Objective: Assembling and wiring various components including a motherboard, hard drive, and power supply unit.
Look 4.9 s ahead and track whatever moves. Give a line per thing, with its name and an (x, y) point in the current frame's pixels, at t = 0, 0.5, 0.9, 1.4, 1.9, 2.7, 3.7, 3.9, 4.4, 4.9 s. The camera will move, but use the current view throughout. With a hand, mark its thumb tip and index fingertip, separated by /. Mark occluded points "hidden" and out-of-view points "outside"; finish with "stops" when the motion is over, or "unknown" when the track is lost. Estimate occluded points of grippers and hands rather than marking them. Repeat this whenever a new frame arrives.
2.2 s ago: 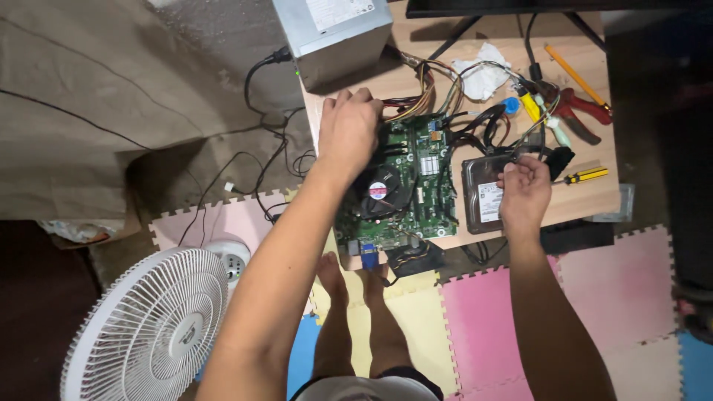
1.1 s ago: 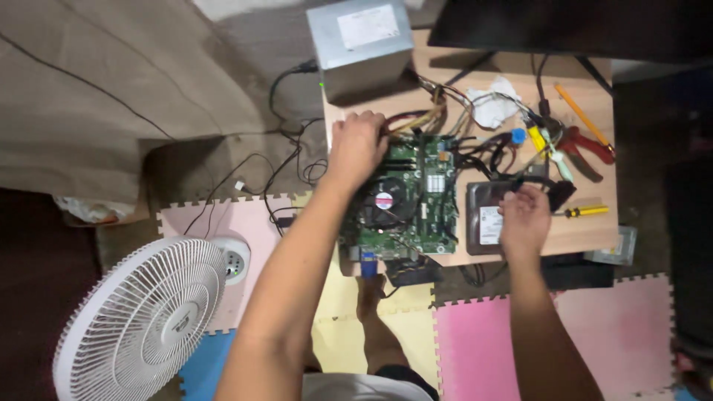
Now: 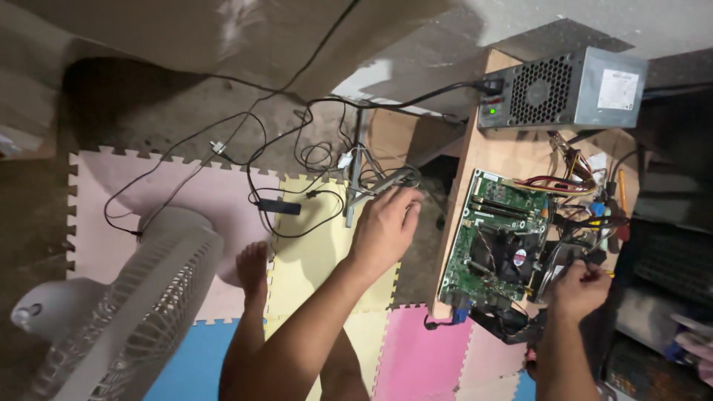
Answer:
black computer case fan: (504, 323) (504, 323) (504, 323) (504, 323) (504, 323) (504, 323) (504, 323) (510, 301) (510, 298) (500, 290)
black cable with small switch connector: (590, 254) (596, 260) (592, 261) (585, 249) (581, 238) (587, 237) (600, 241) (603, 246) (605, 245) (640, 245)
left hand: (417, 205)/(417, 199) (405, 206)/(404, 200) (408, 211)/(410, 204) (446, 229)/(450, 221) (490, 252)/(500, 238) (530, 267)/(543, 247) (535, 331)/(541, 305) (522, 319)/(527, 298) (526, 295)/(511, 282) (515, 284)/(503, 274)
right hand: (583, 262)/(589, 266) (588, 267)/(596, 270) (587, 266)/(591, 272) (576, 256)/(584, 257) (567, 243)/(574, 241) (572, 240)/(578, 239) (584, 244)/(587, 241) (590, 248)/(593, 245) (589, 249)/(591, 245) (559, 308)/(559, 293)

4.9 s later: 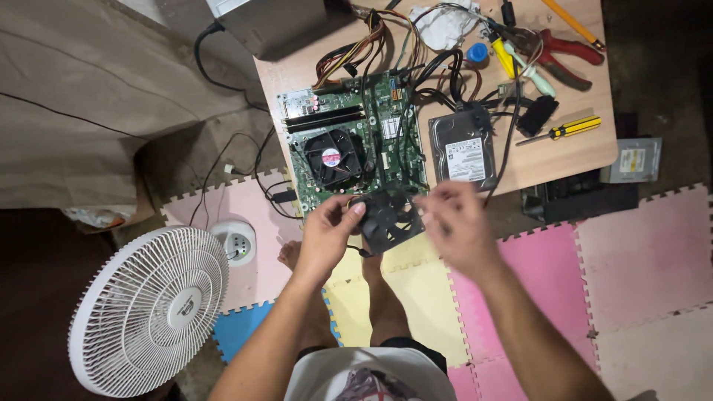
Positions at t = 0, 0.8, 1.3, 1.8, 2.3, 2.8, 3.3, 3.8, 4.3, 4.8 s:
black computer case fan: (388, 219) (385, 224) (381, 229) (374, 240) stops
black cable with small switch connector: (518, 106) (518, 106) (518, 106) (504, 107) (516, 121) (513, 110) (510, 119) (488, 123) (388, 128) (388, 128)
24-pin power connector with multicolored wires: (324, 86) (324, 86) (324, 86) (324, 86) (324, 86) (324, 86) (324, 86) (324, 86) (315, 109) (316, 111)
left hand: (361, 207)/(362, 200) (371, 242)/(368, 223) (372, 248)/(356, 211) (357, 248)/(330, 206) (310, 239)/(285, 206) (282, 238)/(265, 208) (234, 239)/(225, 217) (233, 232)/(238, 216) (313, 124)/(306, 110) (319, 133)/(314, 132)
right hand: (426, 220)/(417, 203) (412, 245)/(420, 210) (450, 206)/(453, 188) (476, 135)/(481, 116) (514, 139)/(528, 121) (513, 126)/(529, 112) (508, 133)/(524, 120) (481, 152)/(499, 132) (313, 100)/(303, 87) (327, 108)/(326, 100)

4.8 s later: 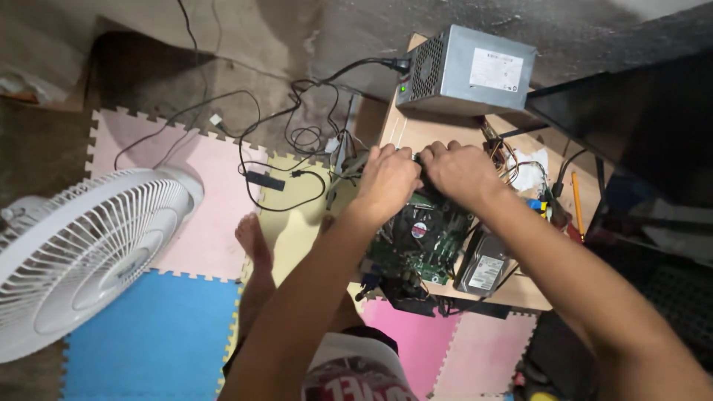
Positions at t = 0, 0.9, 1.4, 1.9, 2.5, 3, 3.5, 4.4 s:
24-pin power connector with multicolored wires: (419, 163) (422, 159) (426, 156) (431, 154) (429, 156) (427, 158) (428, 156) (443, 151)
left hand: (419, 187)/(412, 181) (415, 154)/(417, 146) (414, 145)/(416, 141) (414, 150)/(420, 142) (417, 147)/(421, 142) (414, 147)/(419, 141) (412, 147)/(418, 143) (432, 148)/(435, 147)
right hand: (436, 170)/(435, 160) (442, 166)/(438, 157) (444, 166)/(435, 154) (434, 165)/(435, 153) (435, 166)/(441, 158) (445, 167)/(440, 158) (437, 171)/(445, 160) (448, 167)/(450, 151)

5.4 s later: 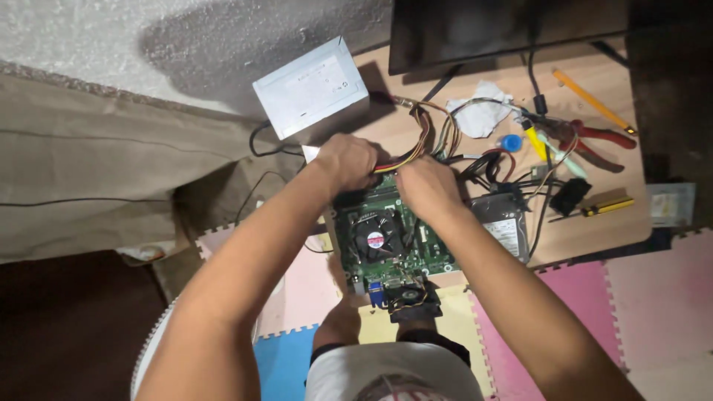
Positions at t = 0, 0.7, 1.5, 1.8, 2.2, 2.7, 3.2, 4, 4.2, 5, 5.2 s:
24-pin power connector with multicolored wires: (379, 168) (393, 180) (389, 182) (371, 188) (369, 191) (360, 196) (360, 191) (360, 194) (355, 189) stops
left hand: (374, 180)/(369, 164) (381, 178)/(373, 178) (380, 189)/(366, 183) (364, 192)/(359, 180) (372, 194)/(360, 180) (359, 200)/(352, 185) (365, 199)/(359, 184) (349, 196)/(336, 188) (355, 191)/(346, 180) (344, 198)/(345, 191) (342, 197)/(344, 184)
right hand: (398, 180)/(406, 178) (386, 191)/(394, 172) (384, 179)/(390, 169) (380, 180)/(384, 167) (375, 178)/(378, 174) (372, 176)/(373, 165) (371, 176)/(375, 182) (375, 161)/(373, 181) (369, 160)/(371, 175) (350, 197)/(350, 187) (357, 190)/(359, 177)

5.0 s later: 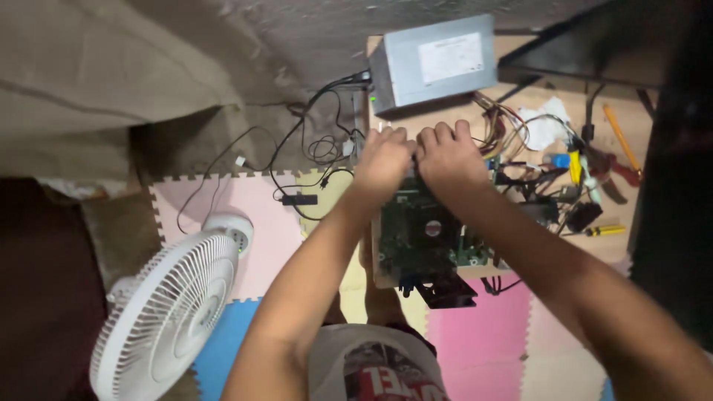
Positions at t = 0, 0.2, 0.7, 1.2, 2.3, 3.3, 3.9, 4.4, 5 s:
24-pin power connector with multicolored wires: (416, 154) (415, 154) (415, 159) (444, 133) (521, 174) (405, 151) (399, 153) (400, 154) (411, 157)
left hand: (406, 161)/(410, 154) (401, 159)/(405, 147) (401, 150)/(400, 147) (403, 139)/(405, 139) (499, 183)/(500, 169) (411, 186)/(398, 170) (402, 186)/(403, 181) (402, 185)/(404, 180) (407, 181)/(413, 172)
right hand: (427, 160)/(428, 150) (430, 155)/(430, 143) (427, 163)/(424, 157) (458, 139)/(451, 126) (512, 182)/(521, 164) (432, 149)/(419, 138) (430, 154)/(419, 142) (433, 153)/(421, 143) (448, 156)/(436, 134)

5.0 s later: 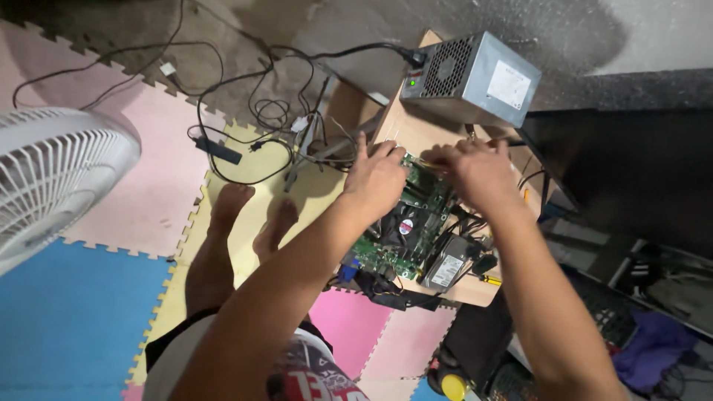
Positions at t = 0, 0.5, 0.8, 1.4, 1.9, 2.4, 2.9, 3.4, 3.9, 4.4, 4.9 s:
24-pin power connector with multicolored wires: (414, 160) (426, 164) (425, 163) (413, 159) (415, 150) (467, 187) (457, 178) (427, 162) (423, 156) (424, 153) (421, 160)
left hand: (397, 179)/(401, 174) (404, 181)/(409, 169) (369, 180)/(376, 164) (397, 181)/(395, 179) (395, 182)/(394, 177) (454, 178)/(444, 181) (439, 173)/(453, 164) (408, 192)/(407, 176) (403, 180)/(401, 176) stops
right hand: (441, 175)/(440, 152) (451, 182)/(457, 158) (466, 190)/(477, 168) (426, 169)/(425, 160) (436, 166)/(426, 151) (469, 200)/(467, 182) (461, 186)/(466, 185) (443, 178)/(438, 167) (446, 170)/(438, 159) (443, 169)/(430, 150) (447, 163)/(436, 153)

